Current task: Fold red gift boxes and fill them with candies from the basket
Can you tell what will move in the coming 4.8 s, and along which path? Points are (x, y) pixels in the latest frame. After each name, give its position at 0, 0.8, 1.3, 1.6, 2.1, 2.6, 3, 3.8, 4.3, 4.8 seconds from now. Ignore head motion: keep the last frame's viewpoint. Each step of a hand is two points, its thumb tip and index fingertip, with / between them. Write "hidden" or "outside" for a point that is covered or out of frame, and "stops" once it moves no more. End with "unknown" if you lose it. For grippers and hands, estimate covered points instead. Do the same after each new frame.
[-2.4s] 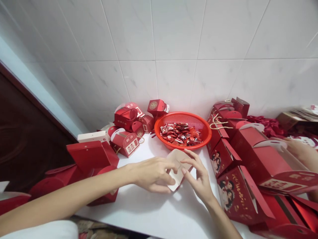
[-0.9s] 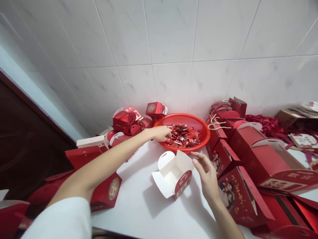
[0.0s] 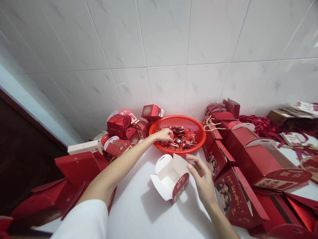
left hand: (173, 143)/(172, 141) (171, 141)/(169, 137) (171, 133)/(170, 131) (173, 135)/(176, 133) (179, 138)/(180, 138) (189, 149)/(192, 148) (175, 127)/(177, 125) (185, 144)/(184, 142) (179, 134)/(177, 135) (176, 135)/(175, 136)
right hand: (188, 163)/(186, 159) (185, 166)/(183, 161) (184, 166)/(183, 160) (184, 166)/(182, 160) (184, 167)/(183, 160) (184, 166)/(183, 159) (184, 167)/(182, 160) (184, 167)/(182, 160) (183, 168)/(182, 161) (182, 170)/(181, 161)

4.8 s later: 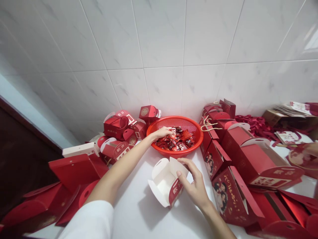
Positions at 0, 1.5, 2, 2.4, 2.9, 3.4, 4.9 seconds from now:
handful of red wrapped candies: (172, 132) (170, 154) (165, 168) (164, 180) (164, 180) hidden hidden
left hand: (173, 135)/(173, 137) (172, 167)/(172, 159) (168, 175)/(175, 165) (159, 168)/(165, 163) (157, 176)/(164, 168) (166, 163)/(168, 162) unknown
right hand: (180, 170)/(178, 161) (175, 174)/(175, 159) (174, 173)/(175, 158) (176, 172)/(177, 158) (177, 175)/(174, 170) (169, 188)/(164, 177) (171, 180)/(169, 174)

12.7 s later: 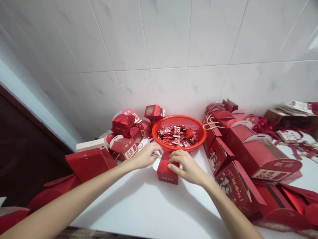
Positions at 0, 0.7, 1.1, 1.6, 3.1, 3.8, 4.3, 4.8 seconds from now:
red gift box with gold emblem: (167, 169) (168, 167) (171, 169) (180, 176) (174, 170) stops
left hand: (156, 155)/(162, 156) (158, 159)/(163, 162) (164, 184)/(169, 169) (169, 183)/(173, 179) (178, 128)/(180, 128) (183, 125)/(183, 125) (180, 127)/(179, 128) (186, 132)/(186, 130)
right hand: (168, 165)/(169, 169) (178, 171)/(172, 169) (177, 172)/(179, 151) (186, 168)/(187, 163) (180, 170)/(182, 157) stops

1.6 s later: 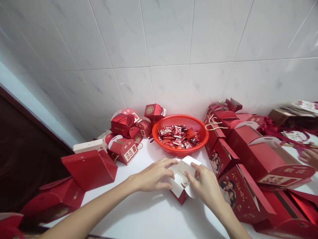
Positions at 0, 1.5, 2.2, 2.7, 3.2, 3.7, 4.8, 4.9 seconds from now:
red gift box with gold emblem: (182, 179) (175, 173) (175, 173) (175, 173) (175, 173) (176, 174) (177, 177) (176, 177)
handful of red wrapped candies: hidden (182, 126) (180, 123) (179, 127) (182, 131) (184, 127) (174, 172) (175, 172)
left hand: (170, 188)/(175, 183) (179, 129)/(181, 128) (184, 126)/(185, 125) (181, 127)/(181, 128) (187, 132)/(187, 130) (190, 126)/(184, 129) (189, 157)/(181, 161) (188, 150)/(181, 156)
right hand: (187, 171)/(189, 165) (181, 173)/(183, 159) stops

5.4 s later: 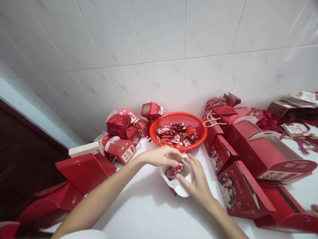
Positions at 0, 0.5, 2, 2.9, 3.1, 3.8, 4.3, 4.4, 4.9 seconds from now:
small red wrapped candy: hidden hidden (179, 142) (173, 182) (173, 182) hidden hidden hidden hidden
left hand: (179, 166)/(184, 163) (163, 140)/(167, 141) (178, 148)/(183, 148) (165, 163)/(168, 157) (162, 171)/(167, 158) (164, 177)/(168, 155) (174, 184)/(173, 175) (176, 184)/(173, 176) (175, 179)/(174, 173)
right hand: (179, 173)/(183, 158) (180, 173)/(183, 160) (180, 173)/(183, 160) (188, 167)/(192, 155) (191, 166)/(194, 156) (177, 197)/(173, 172) (181, 172)/(182, 162) (182, 172)/(182, 162) (172, 188)/(177, 168)

